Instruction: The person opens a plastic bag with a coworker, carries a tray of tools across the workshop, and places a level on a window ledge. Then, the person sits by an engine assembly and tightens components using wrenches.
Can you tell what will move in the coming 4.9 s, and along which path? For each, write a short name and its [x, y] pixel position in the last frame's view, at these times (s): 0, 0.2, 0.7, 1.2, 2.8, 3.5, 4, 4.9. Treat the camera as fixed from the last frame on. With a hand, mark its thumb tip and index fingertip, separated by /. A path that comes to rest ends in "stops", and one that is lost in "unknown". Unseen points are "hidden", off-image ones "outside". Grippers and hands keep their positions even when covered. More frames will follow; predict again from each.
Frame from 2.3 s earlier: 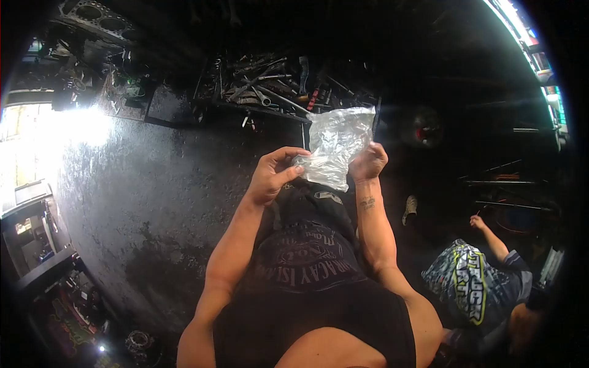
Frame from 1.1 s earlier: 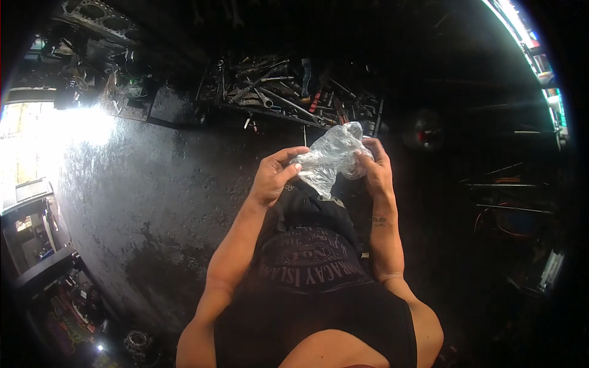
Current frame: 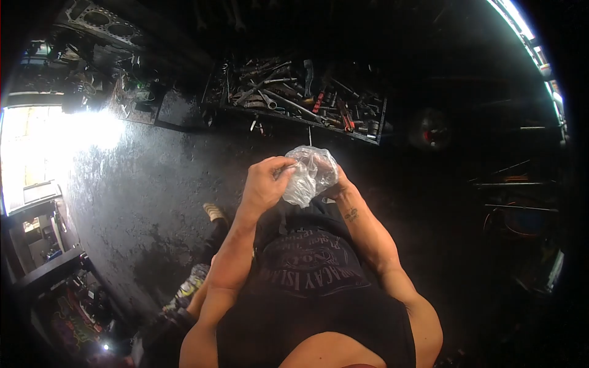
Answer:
clear plastic bag: [308, 174] [299, 178] [266, 182] [245, 201] [239, 216] [232, 217] [230, 212] [227, 211]
left hand: [295, 171]/[292, 165] [281, 175]/[282, 165] [248, 187]/[246, 180] [227, 202]/[231, 195] [188, 240]/[199, 222] [178, 247]/[184, 245] [179, 244]/[189, 250] [184, 249]/[188, 248]
right hand: [315, 156]/[297, 155] [302, 158]/[287, 159] [263, 172]/[259, 176] [237, 200]/[235, 196] [208, 235]/[198, 225] [195, 252]/[190, 249] [202, 253]/[199, 250] [196, 257]/[192, 253]

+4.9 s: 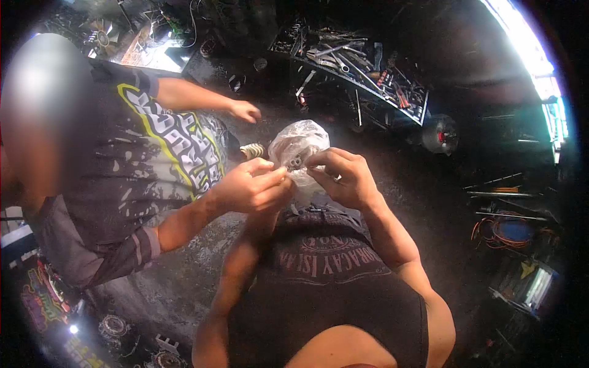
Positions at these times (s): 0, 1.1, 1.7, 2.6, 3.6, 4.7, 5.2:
clear plastic bag: [299, 152] [332, 156] [318, 115] hidden hidden hidden hidden
left hand: [271, 171]/[285, 166] [311, 162]/[326, 157] [310, 149]/[302, 156] [281, 189]/[278, 186] [254, 206]/[253, 202] [258, 205]/[258, 203] [261, 203]/[261, 201]
right hand: [314, 171]/[313, 163] [363, 130]/[367, 126] [346, 168]/[350, 161] [344, 201]/[351, 196] [351, 208]/[355, 207] stops

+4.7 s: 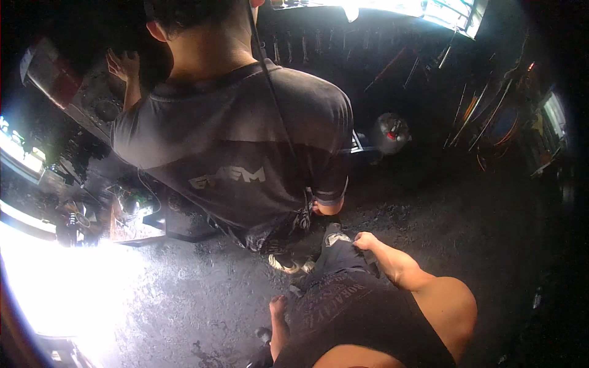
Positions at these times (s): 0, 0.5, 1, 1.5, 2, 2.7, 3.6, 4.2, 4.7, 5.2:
left hand: [286, 294]/[285, 293] [287, 291]/[286, 290] [286, 278]/[286, 277] [318, 232]/[317, 233] [333, 196]/[331, 198] [339, 208]/[336, 209] [340, 213]/[338, 214] [337, 216]/[335, 216] [335, 223]/[333, 224] [340, 217]/[338, 218]
right hand: [353, 246]/[355, 243] [353, 242]/[356, 240] [364, 229]/[367, 227] [376, 182]/[380, 185] [359, 124]/[361, 132] [359, 131]/[361, 133] [360, 131]/[360, 133] [362, 132]/[360, 132] [361, 129]/[362, 135] [361, 127]/[363, 135]

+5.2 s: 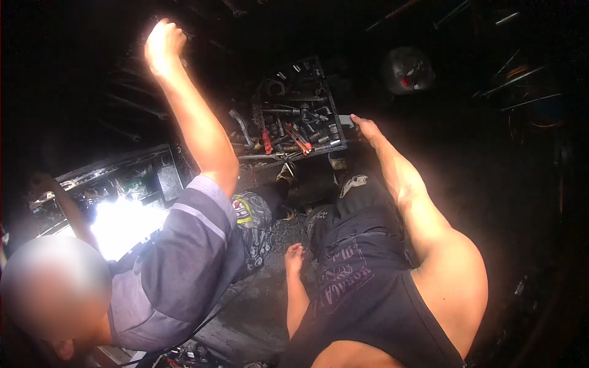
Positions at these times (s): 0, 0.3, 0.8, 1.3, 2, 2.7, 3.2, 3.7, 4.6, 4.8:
right hand: [351, 115]/[354, 125] [352, 119]/[353, 117] [352, 116]/[353, 115] [347, 124]/[347, 110] [352, 114]/[354, 129] [352, 117]/[358, 116] [351, 119]/[353, 127] [347, 117]/[348, 115] [318, 124]/[318, 116] [310, 129]/[315, 130]

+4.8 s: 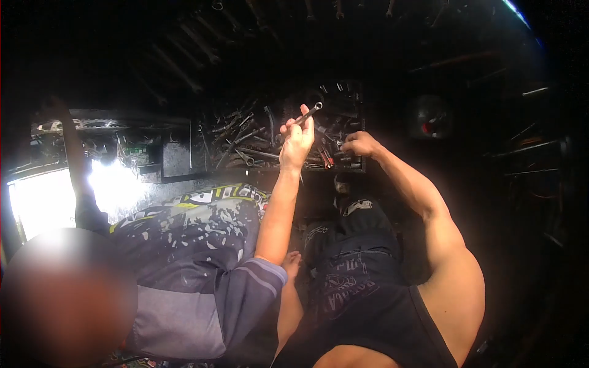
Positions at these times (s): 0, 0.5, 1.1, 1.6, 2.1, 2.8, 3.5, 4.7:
flexible hose with metal fitting: [329, 132] [347, 160] [371, 169] [384, 134] [296, 109] [302, 117] [313, 100] hidden
left hand: [281, 124]/[294, 111] [295, 40]/[311, 30] [297, 243]/[296, 240] [296, 244]/[294, 241] [299, 252]/[298, 249] [298, 252]/[297, 250] [300, 255]/[299, 253] [215, 196]/[215, 197]
right hand: [343, 149]/[346, 150] [372, 184]/[370, 189] [401, 213]/[400, 216] [415, 186]/[411, 183] [330, 163]/[329, 154] [340, 148]/[341, 143] [352, 122]/[350, 119] [375, 148]/[373, 157]

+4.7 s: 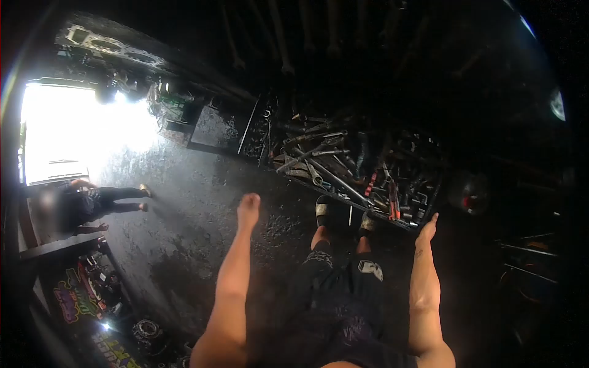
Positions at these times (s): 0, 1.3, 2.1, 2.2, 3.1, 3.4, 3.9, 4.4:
metal tray full of tools: [348, 168] [348, 168] [348, 168] [348, 168] [348, 168] [348, 168] [348, 168] [355, 152]
left hand: [258, 198]/[255, 198] [257, 126]/[247, 131] [255, 127]/[246, 132] [255, 127]/[246, 133] [244, 136]/[245, 144] [244, 136]/[244, 141] [249, 127]/[249, 132] [261, 120]/[259, 119]
right hand: [436, 213]/[426, 219] [433, 204]/[430, 218] [432, 203]/[428, 225] [432, 202]/[429, 224] [435, 198]/[432, 205] [436, 199]/[430, 200] [427, 212]/[421, 211] [433, 207]/[424, 208]

